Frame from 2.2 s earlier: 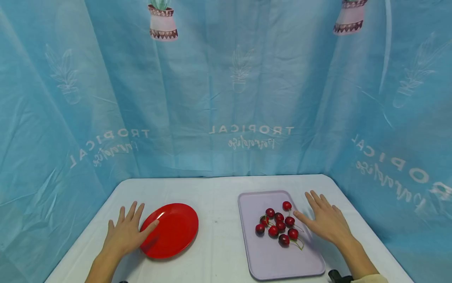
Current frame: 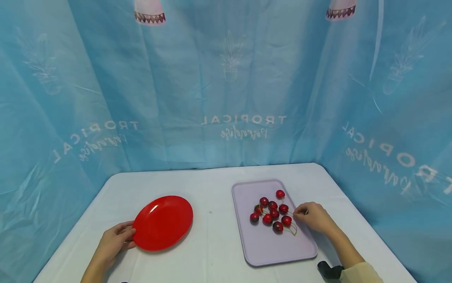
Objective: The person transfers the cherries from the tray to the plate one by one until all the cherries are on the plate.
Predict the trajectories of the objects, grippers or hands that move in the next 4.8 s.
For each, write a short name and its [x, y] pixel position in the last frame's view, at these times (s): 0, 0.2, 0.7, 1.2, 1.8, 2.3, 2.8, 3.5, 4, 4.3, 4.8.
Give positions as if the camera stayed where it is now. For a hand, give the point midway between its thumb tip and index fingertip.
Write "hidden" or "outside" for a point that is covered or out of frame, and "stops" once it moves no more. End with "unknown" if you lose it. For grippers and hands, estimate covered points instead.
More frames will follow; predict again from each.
single red cherry with stem: [283, 209] [283, 209] [280, 202] [268, 197] [251, 198] [240, 203] [231, 198] [216, 202] [205, 206] [199, 207] [190, 212]
right hand: [296, 217] [295, 216] [292, 210] [280, 203] [263, 204] [253, 208] [243, 204] [228, 207] [218, 210] [211, 212] [203, 216]

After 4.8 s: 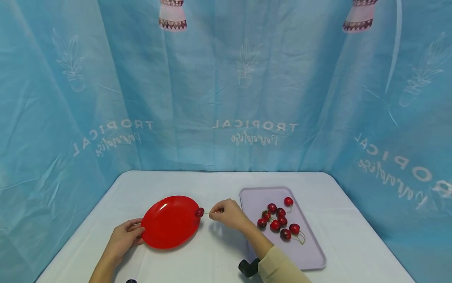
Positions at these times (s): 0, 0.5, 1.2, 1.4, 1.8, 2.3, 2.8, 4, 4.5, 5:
single red cherry with stem: [200, 212] [191, 214] [178, 214] [176, 214] [170, 217] [159, 223] [156, 226] stops
right hand: [211, 217] [203, 217] [190, 218] [188, 218] [181, 220] [172, 224] [167, 231] [185, 217] [196, 215] [206, 213]

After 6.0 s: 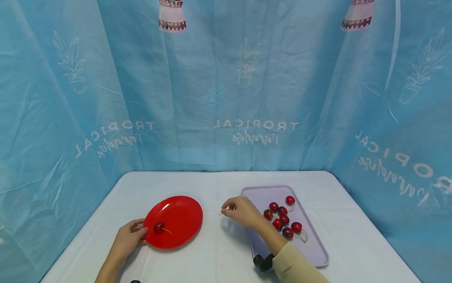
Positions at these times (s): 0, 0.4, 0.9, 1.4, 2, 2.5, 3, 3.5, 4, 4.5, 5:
pair of cherries joined at the stems: [273, 223] [273, 223] [273, 223] [273, 223] [273, 223] [273, 223] [273, 223] [270, 223] [268, 220] [260, 214] [254, 214]
right hand: [222, 211] [228, 209] [235, 209] [243, 208] [255, 205] [265, 208] [269, 211] [270, 212] [267, 208] [261, 202] [255, 202]

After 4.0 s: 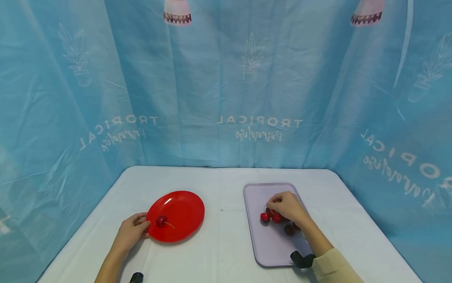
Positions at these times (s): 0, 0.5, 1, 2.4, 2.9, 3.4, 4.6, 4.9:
pair of cherries joined at the stems: [271, 217] [264, 212] [257, 211] [235, 210] [226, 208] [217, 207] [190, 210] [184, 211]
right hand: [270, 205] [264, 199] [258, 199] [234, 199] [225, 197] [217, 195] [191, 198] [185, 198]

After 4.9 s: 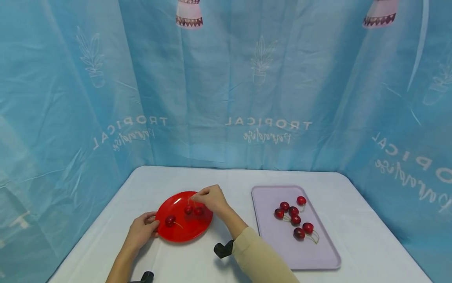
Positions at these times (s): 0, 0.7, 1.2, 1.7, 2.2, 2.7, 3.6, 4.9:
pair of cherries joined at the stems: [194, 211] [181, 216] stops
right hand: [194, 198] [180, 204] [183, 203] [189, 205] [197, 207] [203, 206] [218, 207] [236, 208]

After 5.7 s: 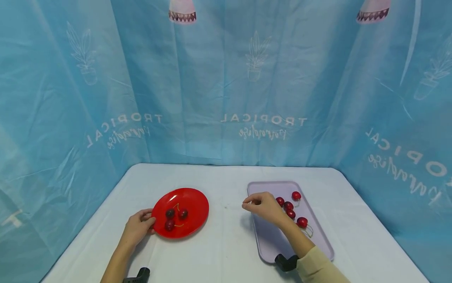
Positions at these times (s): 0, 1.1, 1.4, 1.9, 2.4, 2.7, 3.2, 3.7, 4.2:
single red cherry with stem: [291, 215] hidden hidden hidden hidden [290, 214] [284, 213] [277, 209] [272, 205]
right hand: [245, 206] [272, 206] [277, 209] [281, 212] [281, 214] [281, 210] [286, 205] [283, 202] [276, 199]

